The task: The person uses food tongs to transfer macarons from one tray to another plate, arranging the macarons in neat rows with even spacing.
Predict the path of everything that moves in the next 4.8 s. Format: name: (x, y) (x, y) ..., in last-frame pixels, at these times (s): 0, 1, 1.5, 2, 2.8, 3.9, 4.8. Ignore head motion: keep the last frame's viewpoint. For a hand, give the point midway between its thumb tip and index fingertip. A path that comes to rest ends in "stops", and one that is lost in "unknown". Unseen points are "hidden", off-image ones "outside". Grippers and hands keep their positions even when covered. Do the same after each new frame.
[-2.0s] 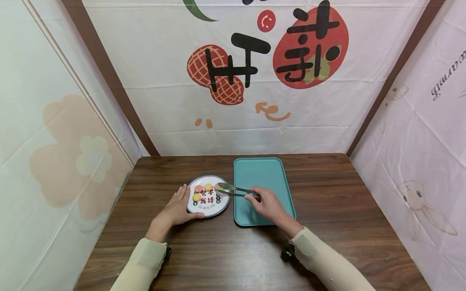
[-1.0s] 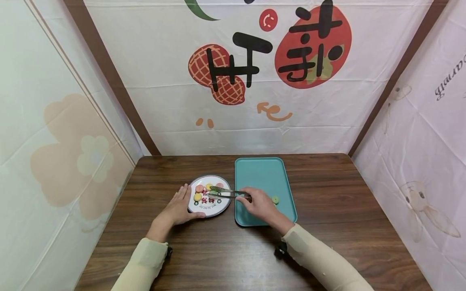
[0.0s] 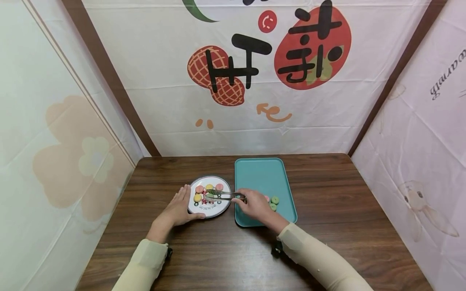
metal food tongs: (226, 196) (224, 194) (228, 194) (235, 194) (248, 190) (266, 188) (276, 193)
right hand: (223, 197) (222, 196) (227, 196) (234, 196) (247, 193) (264, 192) (276, 197)

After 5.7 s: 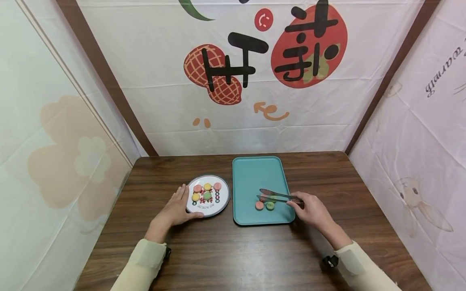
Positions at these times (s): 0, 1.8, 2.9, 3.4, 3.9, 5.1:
metal food tongs: (279, 197) (273, 194) (260, 192) (254, 191) (251, 192) (241, 192)
pink macaron: (263, 198) (257, 193) (243, 190) (238, 190) (234, 190) (225, 191)
right hand: (278, 200) (272, 197) (258, 195) (252, 194) (249, 194) (238, 193)

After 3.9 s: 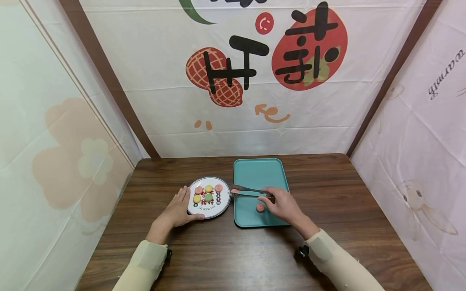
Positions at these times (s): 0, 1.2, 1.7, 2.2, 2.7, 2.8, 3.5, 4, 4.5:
metal food tongs: (252, 193) (242, 194) (238, 194) stops
pink macaron: (235, 192) (226, 192) (222, 194) stops
right hand: (250, 195) (239, 194) stops

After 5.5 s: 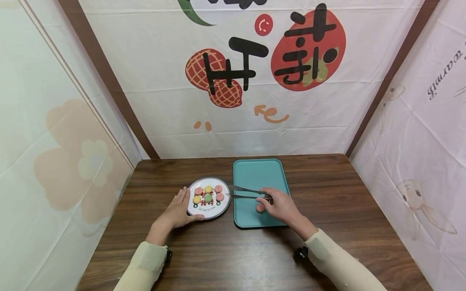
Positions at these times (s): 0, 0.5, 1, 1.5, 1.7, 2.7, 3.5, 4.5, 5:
metal food tongs: (253, 194) (258, 192) (265, 193) (271, 197) (273, 200) (277, 206) (277, 206) (272, 202) (268, 201)
pink macaron: (259, 209) (259, 209) (259, 209) (259, 209) (259, 209) (259, 209) (260, 206) (256, 202) (252, 200)
right hand: (248, 196) (256, 196) (264, 197) (269, 201) (272, 203) (277, 207) (277, 208) (272, 206) (268, 204)

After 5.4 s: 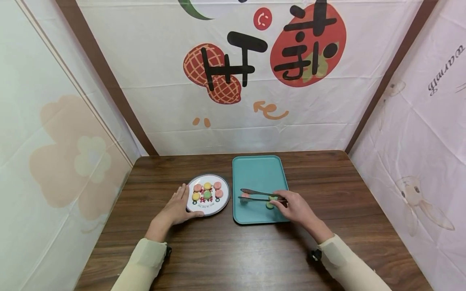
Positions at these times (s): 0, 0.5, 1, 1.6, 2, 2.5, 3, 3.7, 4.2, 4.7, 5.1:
metal food tongs: (262, 196) (256, 195) (253, 194) (248, 194) (242, 194) (236, 195) (229, 197) (221, 199) (215, 199) (212, 201) (211, 201)
pink macaron: (245, 195) (239, 194) (236, 194) (230, 193) (225, 194) (219, 195) (212, 197) (204, 198) (200, 201) (199, 202) (197, 203)
right hand: (261, 200) (255, 198) (251, 198) (245, 197) (241, 197) (235, 197) (228, 198) (219, 200) (215, 202) (212, 203) (211, 202)

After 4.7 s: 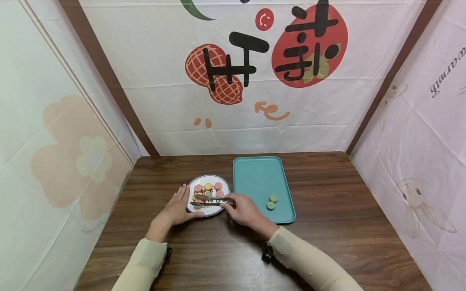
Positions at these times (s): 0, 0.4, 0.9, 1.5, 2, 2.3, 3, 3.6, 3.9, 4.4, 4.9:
metal food tongs: (213, 200) (211, 201) (210, 202) (210, 202) (210, 202) (210, 202) (221, 198) (229, 196) (237, 194) (245, 192) (254, 191)
right hand: (212, 203) (211, 202) (210, 203) (210, 203) (210, 203) (210, 203) (218, 201) (229, 198) (234, 197) (243, 195) (251, 195)

